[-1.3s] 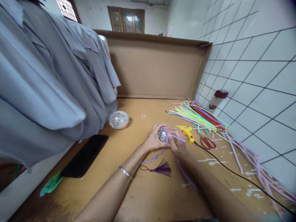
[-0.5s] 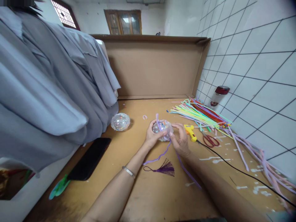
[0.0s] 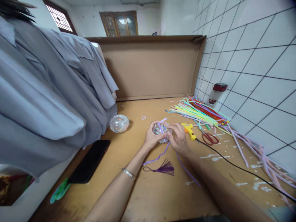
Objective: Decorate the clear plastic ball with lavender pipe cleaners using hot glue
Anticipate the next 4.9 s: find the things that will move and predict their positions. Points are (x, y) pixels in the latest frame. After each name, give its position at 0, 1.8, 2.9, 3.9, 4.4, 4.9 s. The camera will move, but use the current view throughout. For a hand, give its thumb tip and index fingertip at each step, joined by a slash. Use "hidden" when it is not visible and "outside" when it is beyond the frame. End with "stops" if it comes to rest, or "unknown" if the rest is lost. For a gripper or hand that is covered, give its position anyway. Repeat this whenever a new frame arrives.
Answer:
yellow hot glue gun: (189, 129) (185, 126) (178, 110) (176, 117) stops
right hand: (168, 133)/(165, 129) (183, 129)/(189, 129) (179, 116)/(182, 113) (179, 121)/(181, 118) stops

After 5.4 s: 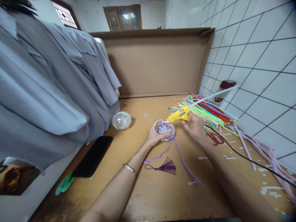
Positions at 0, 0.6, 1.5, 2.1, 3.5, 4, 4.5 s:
short lavender pipe cleaner: (163, 124) (163, 124) (163, 124) (167, 126) (170, 129) (170, 131) (170, 132)
yellow hot glue gun: (180, 115) (180, 115) (184, 112) (186, 123) (190, 127) stops
left hand: (170, 134)/(164, 121) (170, 134)/(164, 121) (170, 135)/(163, 121) (173, 138)/(167, 123) stops
right hand: (183, 120)/(185, 118) (184, 120)/(185, 118) (184, 118)/(188, 117) (185, 123)/(191, 119) (176, 133)/(170, 133) (175, 134)/(169, 134) (174, 136)/(169, 135)

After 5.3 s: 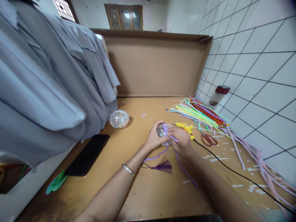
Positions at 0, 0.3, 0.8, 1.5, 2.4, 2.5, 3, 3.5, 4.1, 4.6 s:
short lavender pipe cleaner: (167, 132) (167, 132) (168, 132) (168, 131) (168, 132) (168, 133) (168, 133) (160, 124) (157, 122) (159, 122)
left hand: (168, 139)/(164, 123) (169, 138)/(165, 125) (170, 138)/(166, 127) (169, 137)/(166, 126) (170, 138)/(168, 126) (171, 141)/(169, 127) (172, 145)/(169, 126) (170, 135)/(161, 121) (167, 130)/(159, 121) (167, 136)/(160, 120)
right hand: (170, 137)/(166, 136) (171, 136)/(166, 135) (171, 135)/(167, 135) (171, 136)/(167, 135) (172, 136)/(167, 134) (172, 136)/(167, 135) (171, 135)/(166, 134) (169, 134)/(169, 120) (165, 138)/(166, 122) (165, 138)/(167, 122)

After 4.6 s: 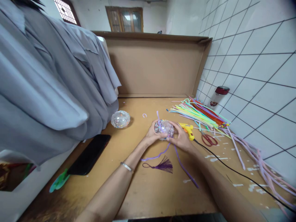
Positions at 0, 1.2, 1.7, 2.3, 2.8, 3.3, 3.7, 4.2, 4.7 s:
short lavender pipe cleaner: (159, 122) (164, 123) (165, 124) (166, 125) (166, 125) (169, 126) stops
left hand: (167, 136)/(160, 121) (169, 138)/(164, 122) (169, 139)/(164, 122) (168, 139)/(165, 123) (169, 140)/(165, 123) stops
right hand: (165, 138)/(167, 122) (168, 134)/(164, 127) (169, 136)/(162, 130) (167, 134)/(163, 128) (167, 134)/(163, 129) (167, 133)/(167, 128) (169, 132)/(170, 130) (169, 132)/(170, 131) (172, 129)/(172, 124)

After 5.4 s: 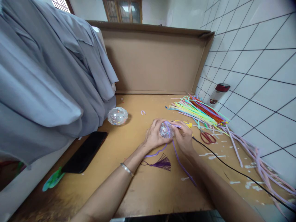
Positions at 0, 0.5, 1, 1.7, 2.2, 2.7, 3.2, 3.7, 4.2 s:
clear faceted plastic ball: (166, 130) (164, 129) (163, 127) (159, 124) (161, 126) (164, 127) stops
short lavender pipe cleaner: (168, 125) (166, 125) (162, 122) (157, 119) (159, 120) (162, 123) stops
yellow hot glue gun: (189, 125) (189, 125) (189, 125) (186, 124) (186, 116) (185, 116) (182, 118) stops
left hand: (171, 138)/(167, 122) (170, 138)/(165, 121) (168, 135)/(161, 118) (164, 131)/(155, 117) (167, 133)/(158, 118) (168, 137)/(162, 119) (169, 138)/(164, 120) stops
right hand: (173, 126)/(168, 125) (172, 127)/(166, 128) (175, 124)/(172, 121) (184, 128)/(190, 128) (185, 121)/(192, 119) (185, 122)/(188, 120) (184, 123)/(186, 121) stops

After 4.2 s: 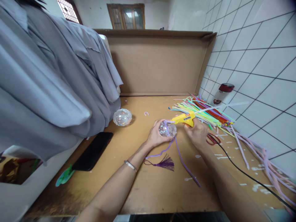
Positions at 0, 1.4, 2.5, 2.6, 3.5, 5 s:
right hand: (187, 124)/(188, 123) (187, 124)/(188, 123) (186, 125)/(188, 122) (185, 125)/(188, 122) (181, 122)/(186, 119) (170, 123)/(167, 125)

